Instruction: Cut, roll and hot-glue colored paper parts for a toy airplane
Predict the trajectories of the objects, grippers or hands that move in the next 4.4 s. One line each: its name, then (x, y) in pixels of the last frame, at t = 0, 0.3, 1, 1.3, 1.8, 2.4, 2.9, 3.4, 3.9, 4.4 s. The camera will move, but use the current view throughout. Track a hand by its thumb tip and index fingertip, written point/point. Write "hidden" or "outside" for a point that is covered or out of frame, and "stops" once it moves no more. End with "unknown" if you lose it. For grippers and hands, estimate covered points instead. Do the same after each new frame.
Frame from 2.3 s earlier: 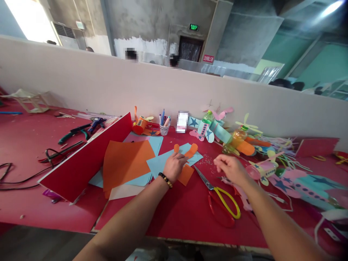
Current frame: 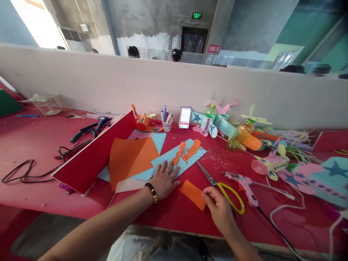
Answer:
small orange paper strip: (194, 195) (197, 194) (198, 184) (210, 178) (190, 168) (188, 159) (188, 161) stops
light blue cut paper sheet: (177, 159) (185, 152) (183, 145) stops
orange paper propeller: (179, 153) (186, 146) (183, 141) stops
orange rounded paper cutout: (192, 150) (199, 145) stops
yellow-handled scissors: (217, 185) (217, 185) (213, 179) (225, 178) (236, 181) stops
pink hot glue gun: (245, 184) (245, 184) (245, 184) (256, 187) (263, 187) stops
left hand: (179, 181)/(179, 167) (181, 166)/(183, 157) (183, 159)/(183, 164) (181, 159)/(181, 166) (185, 160)/(188, 158) (187, 150)/(188, 153) (188, 153)/(187, 155) (189, 156)/(188, 156) stops
right hand: (204, 193)/(204, 196) (207, 194)/(206, 197) (211, 186)/(210, 190) (222, 182)/(221, 185) (197, 164)/(197, 166) (195, 155)/(193, 154) (194, 156)/(192, 155) (194, 155)/(193, 156) stops

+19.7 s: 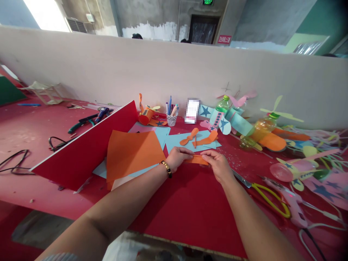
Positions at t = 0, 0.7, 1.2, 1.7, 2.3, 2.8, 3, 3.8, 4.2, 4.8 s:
left hand: (195, 157)/(194, 154) (195, 158)/(195, 155) (196, 158)/(196, 156) (196, 160)/(195, 156) (195, 160)/(194, 159) (194, 160)/(192, 162) (194, 159)/(192, 162) (196, 156)/(194, 157) stops
right hand: (203, 155)/(202, 154) (201, 157)/(200, 155) (203, 158)/(202, 156) (202, 160)/(201, 157) (200, 159)/(200, 159) (199, 160)/(201, 162) (200, 160)/(200, 163) (203, 155)/(203, 157) stops

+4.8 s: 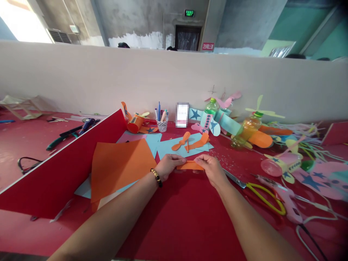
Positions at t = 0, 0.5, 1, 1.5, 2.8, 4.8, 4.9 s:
small orange paper strip: (190, 165) (189, 165) (190, 165) (190, 166) (189, 170) hidden (200, 189)
left hand: (188, 160)/(186, 162) (188, 163)/(186, 161) (188, 163)/(185, 160) (188, 165)/(187, 164) (188, 174)/(188, 171) unknown
right hand: (196, 158)/(196, 162) (194, 162)/(194, 162) (194, 160)/(194, 161) (194, 164)/(193, 162) (193, 167)/(192, 164) unknown

